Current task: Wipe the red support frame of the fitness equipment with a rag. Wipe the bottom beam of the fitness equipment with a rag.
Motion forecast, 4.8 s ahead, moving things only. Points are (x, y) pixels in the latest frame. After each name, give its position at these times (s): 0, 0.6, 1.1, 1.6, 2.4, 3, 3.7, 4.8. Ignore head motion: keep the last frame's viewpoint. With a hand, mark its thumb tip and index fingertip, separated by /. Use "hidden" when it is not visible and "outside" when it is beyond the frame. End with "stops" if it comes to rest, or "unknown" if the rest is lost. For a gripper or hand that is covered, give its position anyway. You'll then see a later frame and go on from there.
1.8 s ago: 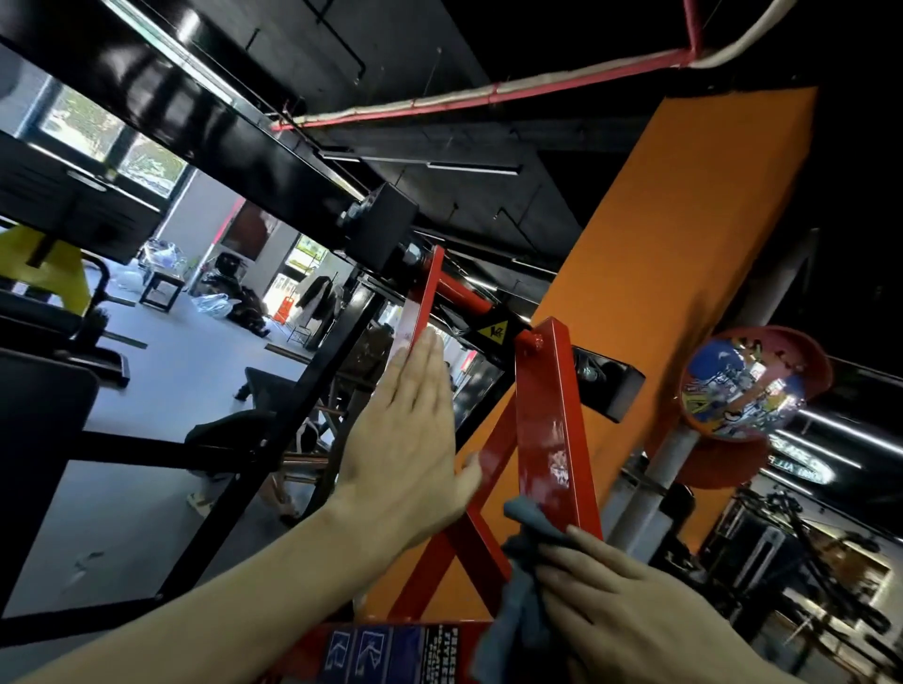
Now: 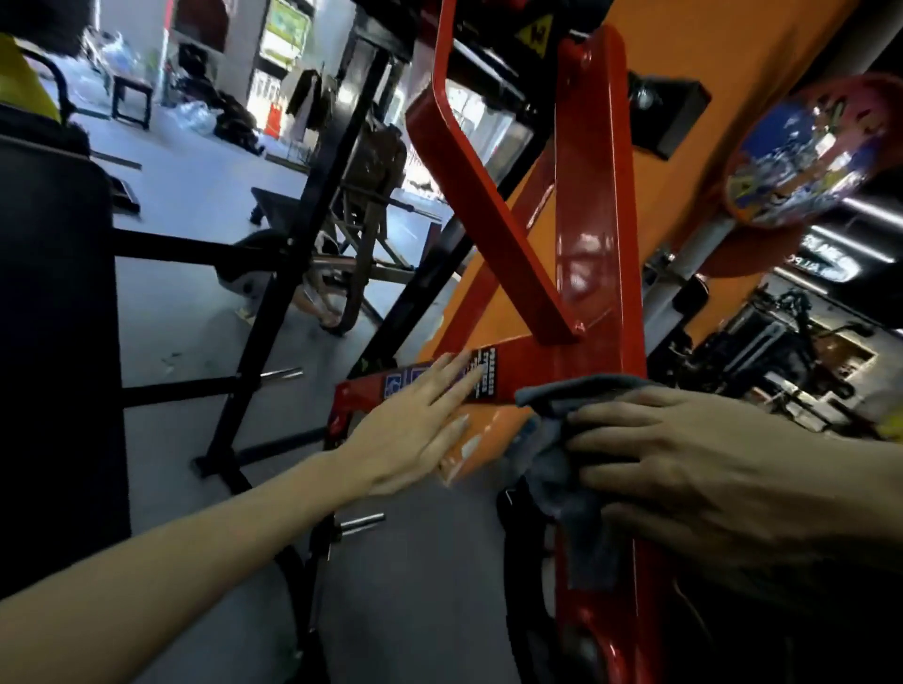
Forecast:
grey-blue cleaning rag: hidden hidden (539, 468) (457, 392) (422, 388) outside outside outside

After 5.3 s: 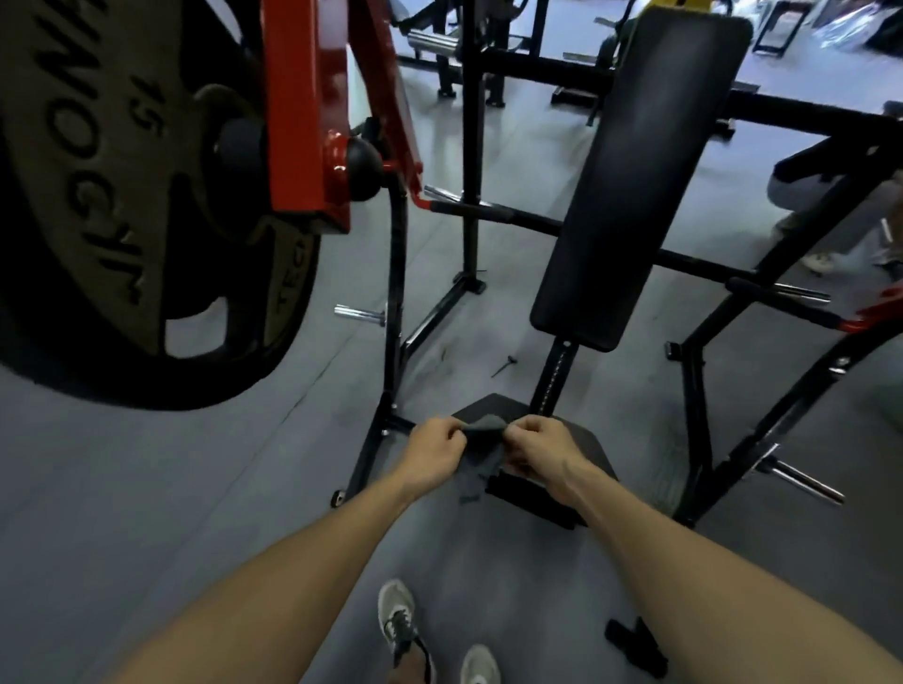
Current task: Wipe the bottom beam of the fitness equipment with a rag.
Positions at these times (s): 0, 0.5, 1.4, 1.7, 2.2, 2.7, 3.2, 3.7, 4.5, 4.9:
grey-blue cleaning rag: (480, 451) (383, 518) (392, 444) (387, 417) (391, 412) (400, 442) (372, 495) (369, 500) (502, 470) (509, 463)
left hand: (457, 433)/(471, 442) (368, 502)/(375, 512) (365, 455)/(364, 440) (365, 454)/(364, 441) (365, 452)/(364, 438) (360, 453)/(361, 442) (341, 488)/(351, 470) (342, 488)/(349, 474) (459, 473)/(467, 453) (478, 486)/(485, 460)
right hand: (504, 433)/(505, 439) (390, 497)/(389, 507) (391, 444)/(390, 441) (381, 422)/(385, 416) (387, 417)/(381, 418) (409, 441)/(408, 438) (358, 508)/(356, 500) (357, 520)/(353, 512) (509, 471)/(506, 464) (501, 480)/(500, 471)

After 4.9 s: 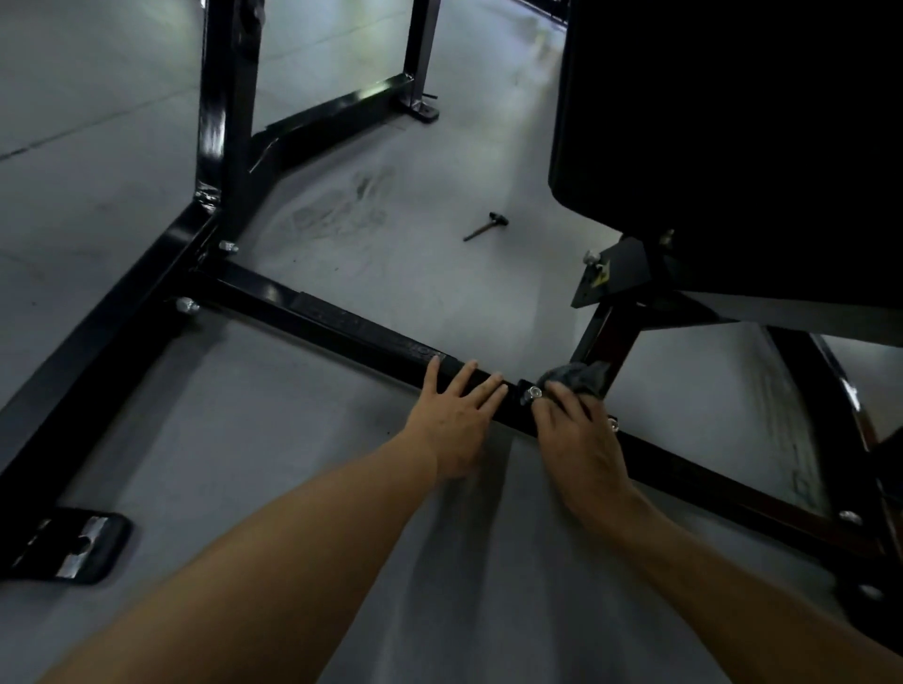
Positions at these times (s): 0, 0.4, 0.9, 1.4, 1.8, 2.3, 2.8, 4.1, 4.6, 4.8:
grey-blue cleaning rag: (576, 381) (578, 391) (610, 378) (643, 365) (596, 421) (613, 529) outside outside outside outside
left hand: (482, 449)/(502, 379) (486, 445)/(501, 379) (486, 435)/(507, 379) (495, 438)/(505, 377) (506, 470)/(510, 386) (519, 479)/(518, 398) (725, 610)/(735, 522) outside outside outside
right hand: (553, 427)/(546, 405) (562, 435)/(550, 412) (629, 302)/(671, 327) (646, 357)/(666, 352) (590, 450)/(627, 393) (644, 530)/(647, 494) outside outside outside outside

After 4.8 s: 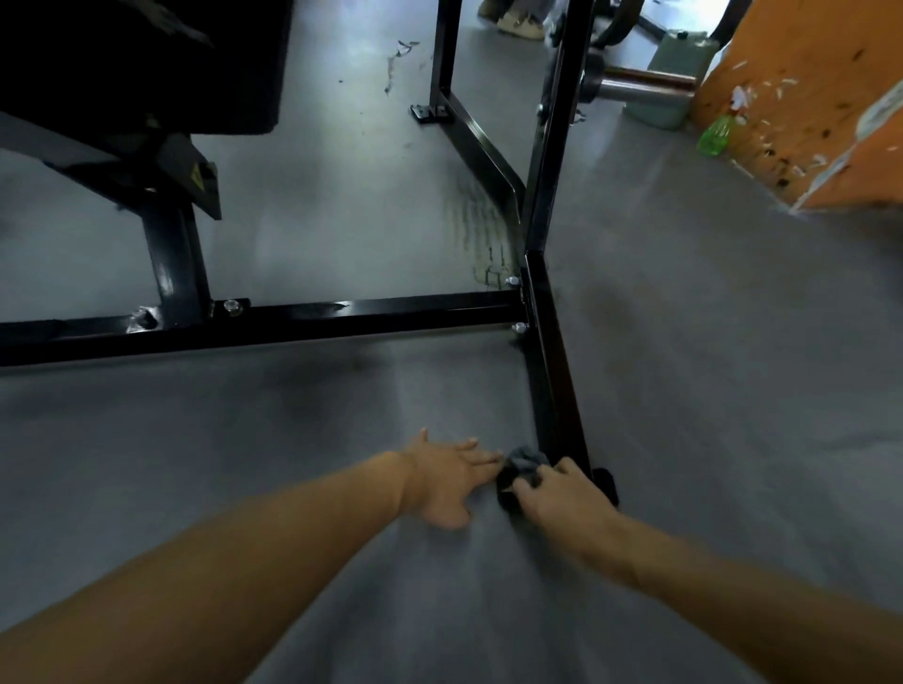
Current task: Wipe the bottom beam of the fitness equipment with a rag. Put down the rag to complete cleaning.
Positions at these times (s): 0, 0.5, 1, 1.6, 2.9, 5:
grey-blue cleaning rag: (523, 467) (377, 349) outside hidden hidden hidden
left hand: (467, 517)/(503, 459) (399, 370)/(391, 339) outside unknown
right hand: (538, 507)/(526, 487) (397, 330)/(377, 318) outside unknown

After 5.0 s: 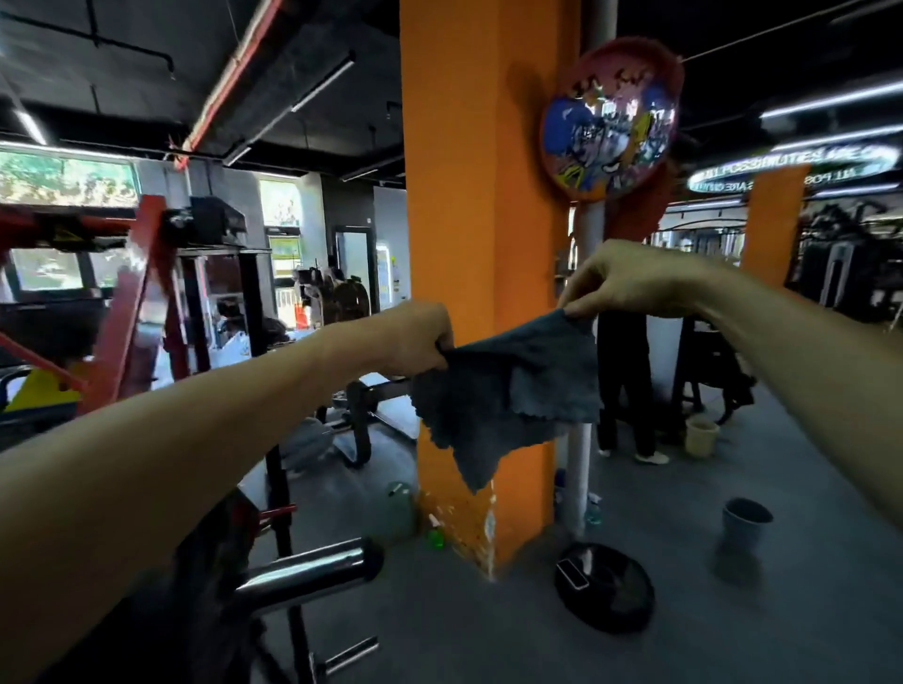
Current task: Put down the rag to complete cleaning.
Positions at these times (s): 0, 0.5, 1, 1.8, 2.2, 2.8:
grey-blue cleaning rag: (505, 388) (587, 399) (532, 392) (440, 375) (412, 387) (393, 410)
left hand: (438, 357)/(437, 361) (548, 401)/(534, 387) (505, 390)/(497, 383) (442, 357)/(442, 373) (409, 384)/(409, 382) (387, 408)/(387, 410)
right hand: (567, 313)/(563, 318) (646, 365)/(637, 362) (566, 366)/(573, 372) (442, 360)/(441, 372) (422, 380)/(410, 376) (392, 402)/(395, 407)

